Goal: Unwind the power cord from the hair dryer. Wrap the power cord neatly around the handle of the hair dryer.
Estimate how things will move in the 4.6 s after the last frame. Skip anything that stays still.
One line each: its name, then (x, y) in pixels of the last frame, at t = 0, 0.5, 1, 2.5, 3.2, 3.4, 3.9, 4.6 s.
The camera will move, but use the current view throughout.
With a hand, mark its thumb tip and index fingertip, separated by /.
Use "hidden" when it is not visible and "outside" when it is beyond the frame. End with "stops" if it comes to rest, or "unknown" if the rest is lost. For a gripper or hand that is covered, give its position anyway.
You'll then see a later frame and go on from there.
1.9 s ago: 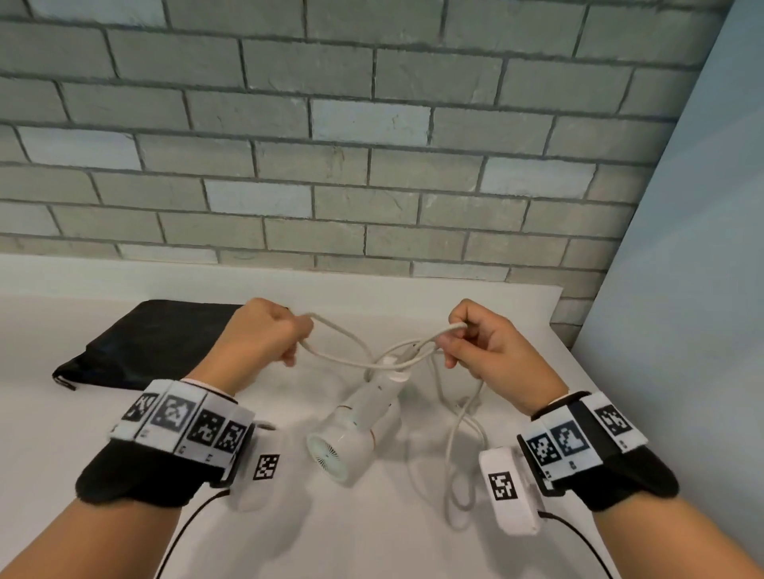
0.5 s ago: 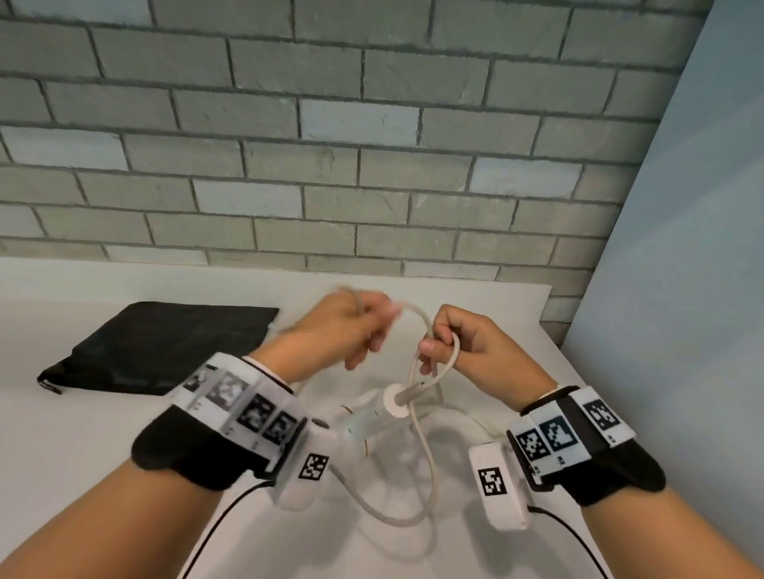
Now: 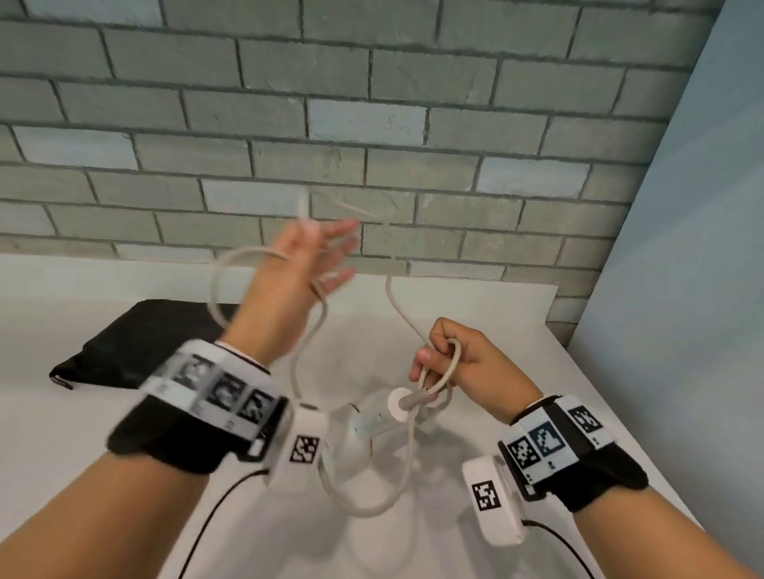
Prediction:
white hair dryer with power cord: (370, 427) (366, 425) (361, 423) (394, 405) (399, 409) (433, 401) (379, 398) (354, 387)
left hand: (315, 221)/(340, 235) (347, 249)/(341, 285) (322, 211)/(315, 237) (293, 277)/(335, 319) (307, 267)/(340, 333) (359, 361)/(334, 403) (432, 264)/(449, 312) (324, 230)/(319, 247)
right hand: (421, 349)/(445, 355) (438, 341)/(450, 366) (437, 351)/(448, 385) (434, 311)/(425, 318) (480, 306)/(462, 317) (488, 274)/(469, 258) (414, 276)/(389, 257) (440, 356)/(423, 365)

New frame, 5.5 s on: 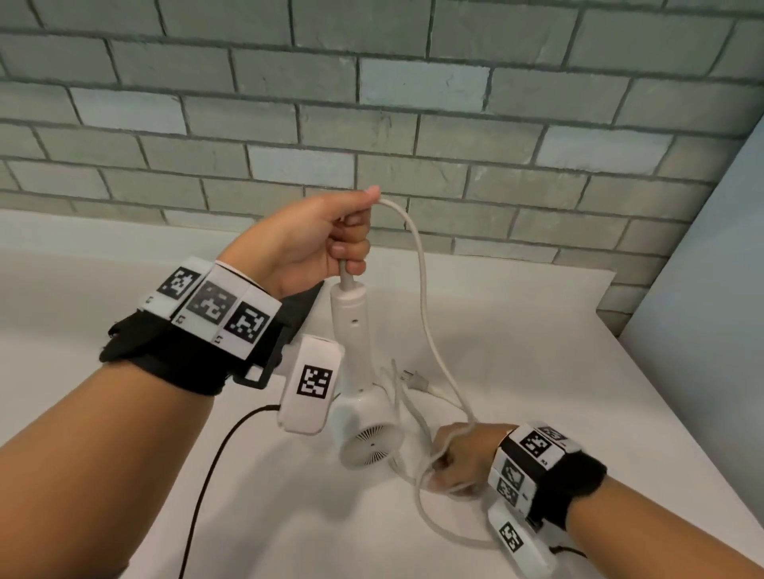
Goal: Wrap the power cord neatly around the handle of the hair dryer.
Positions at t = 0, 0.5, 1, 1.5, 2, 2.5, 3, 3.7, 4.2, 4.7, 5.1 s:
white hair dryer with power cord: (359, 384) (363, 402) (385, 400) (381, 413) (365, 421) (375, 429) (378, 415) (367, 397) (391, 402) (378, 396) (389, 405)
left hand: (380, 190)/(349, 220) (403, 233)/(372, 259) (421, 247)/(393, 271) (396, 226)/(447, 251) (400, 237)/(428, 262) (410, 247)/(460, 260) (387, 236)/(459, 261) (406, 246)/(435, 263) (434, 280)/(462, 297) (396, 243)/(421, 241) (434, 257)/(448, 293)
right hand: (425, 493)/(455, 486) (504, 324)/(506, 339) (440, 327)/(417, 282) (408, 302)/(396, 304) (445, 303)/(440, 310) (452, 233)/(451, 251) (429, 253)/(417, 256) (442, 301)/(422, 300) (427, 231)/(416, 236) (413, 355)/(410, 361) (475, 234)/(482, 243)

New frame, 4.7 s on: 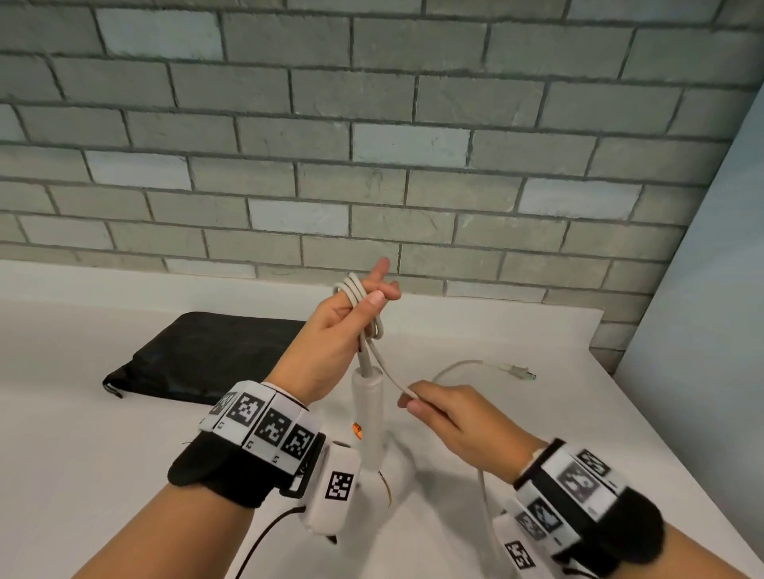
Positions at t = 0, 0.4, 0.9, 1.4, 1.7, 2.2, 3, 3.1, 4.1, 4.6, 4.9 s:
white hair dryer with power cord: (371, 448) (381, 458) (390, 483) (351, 427) (373, 431) (392, 478) (403, 473) (405, 472) (394, 492) (426, 496) (417, 474)
left hand: (386, 296)/(409, 294) (422, 309)/(437, 342) (407, 305)/(412, 345) (376, 282)/(387, 312) (423, 290)/(427, 358) (422, 314)/(428, 335) (435, 306)/(435, 322) (436, 307)/(431, 322) (393, 300)/(389, 316) (422, 306)/(428, 327) (423, 305)/(424, 334)
right hand: (406, 404)/(404, 409) (457, 291)/(465, 298) (412, 321)/(401, 309) (396, 417)/(409, 422) (434, 293)/(428, 297) (441, 317)/(428, 313) (448, 339)/(447, 304) (465, 342)/(460, 321) (603, 375)/(604, 379) (501, 371)/(483, 339) (484, 323)/(474, 331)

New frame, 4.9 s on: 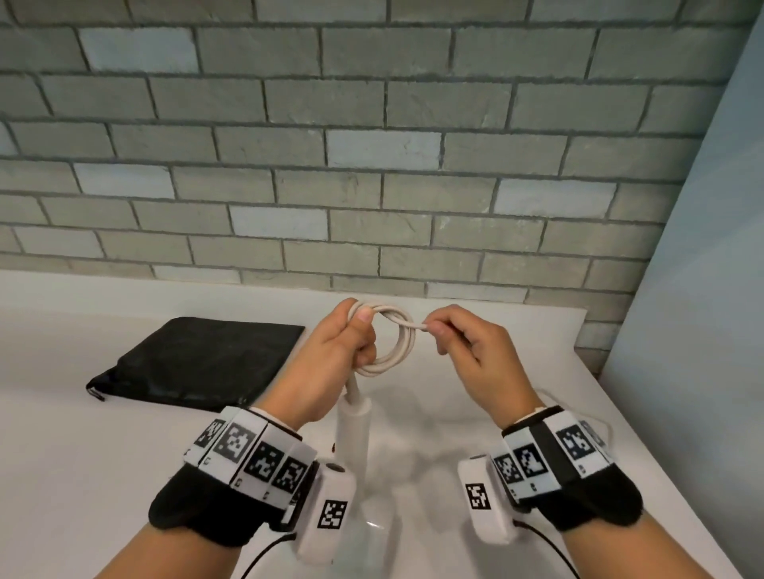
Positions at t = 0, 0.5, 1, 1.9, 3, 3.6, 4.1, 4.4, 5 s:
white hair dryer with power cord: (356, 472) (356, 470) (362, 465) (364, 468) (371, 465) (388, 455) (379, 454) (379, 456) (382, 462)
left hand: (368, 305)/(367, 334) (372, 304)/(380, 329) (396, 306)/(408, 315) (371, 287)/(380, 294) (366, 286)/(381, 291) (412, 296)/(421, 327) (419, 302)/(418, 319) (423, 301)/(424, 340) (443, 327)/(433, 350)
right hand: (428, 322)/(422, 330) (396, 330)/(397, 313) (397, 345)/(407, 310) (513, 365)/(502, 390) (444, 396)/(426, 367) (428, 351)/(420, 353) (427, 302)/(421, 330) (425, 337)/(422, 319) (439, 330)/(444, 337)

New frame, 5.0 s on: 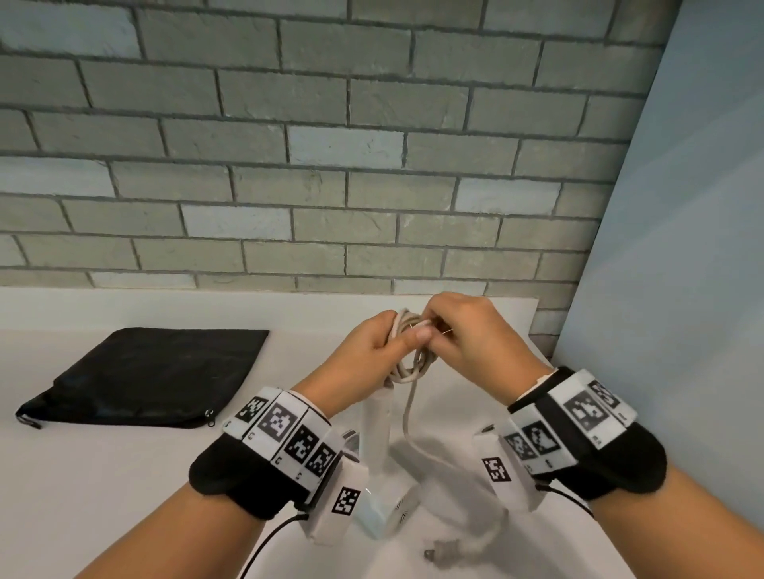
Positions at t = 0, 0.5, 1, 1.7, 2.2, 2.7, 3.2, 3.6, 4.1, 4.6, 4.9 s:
white hair dryer with power cord: (375, 456) (372, 454) (365, 443) (348, 449) (342, 450) (342, 452) (355, 449) (352, 449) (354, 455) (356, 445) (347, 444)
left hand: (426, 320)/(416, 344) (432, 335)/(412, 336) (416, 316)/(398, 321) (386, 304)/(373, 313) (392, 304)/(378, 314) (379, 296)/(367, 311) (389, 301)/(394, 330) (388, 305)/(380, 321) (394, 305)/(382, 320) (376, 287)/(370, 306) (351, 280)/(350, 296)
right hand: (421, 324)/(426, 330) (436, 352)/(449, 350) (451, 311)/(459, 309) (485, 251)/(489, 242) (446, 248)/(441, 180) (493, 299)/(481, 271) (410, 333)/(401, 328) (393, 331)/(381, 310) (404, 341)/(397, 314) (436, 338)/(438, 345) (466, 331)/(443, 346)

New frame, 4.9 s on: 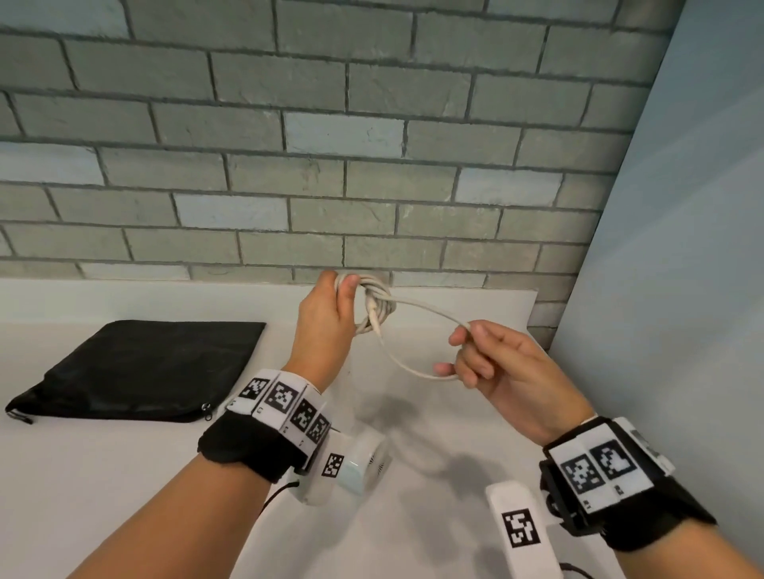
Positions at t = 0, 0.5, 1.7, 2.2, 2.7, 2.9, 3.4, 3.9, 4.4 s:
white hair dryer with power cord: (350, 439) (343, 425) (364, 445) (366, 438) (372, 433) (381, 430) (378, 431) (379, 437) (381, 439)
left hand: (353, 272)/(351, 288) (341, 268)/(348, 294) (369, 290)/(379, 299) (375, 289)/(378, 311) (383, 283)/(389, 302) (391, 281)/(393, 300) (385, 282)/(392, 301) (402, 300)/(405, 322) (401, 303)/(400, 333)
right hand: (472, 324)/(448, 339) (456, 366)/(435, 368) (390, 313)/(388, 307) (405, 363)/(404, 351) (456, 339)/(422, 335) (470, 328)/(431, 326) (445, 370)/(427, 382) (415, 315)/(399, 327) (414, 333)/(420, 311)

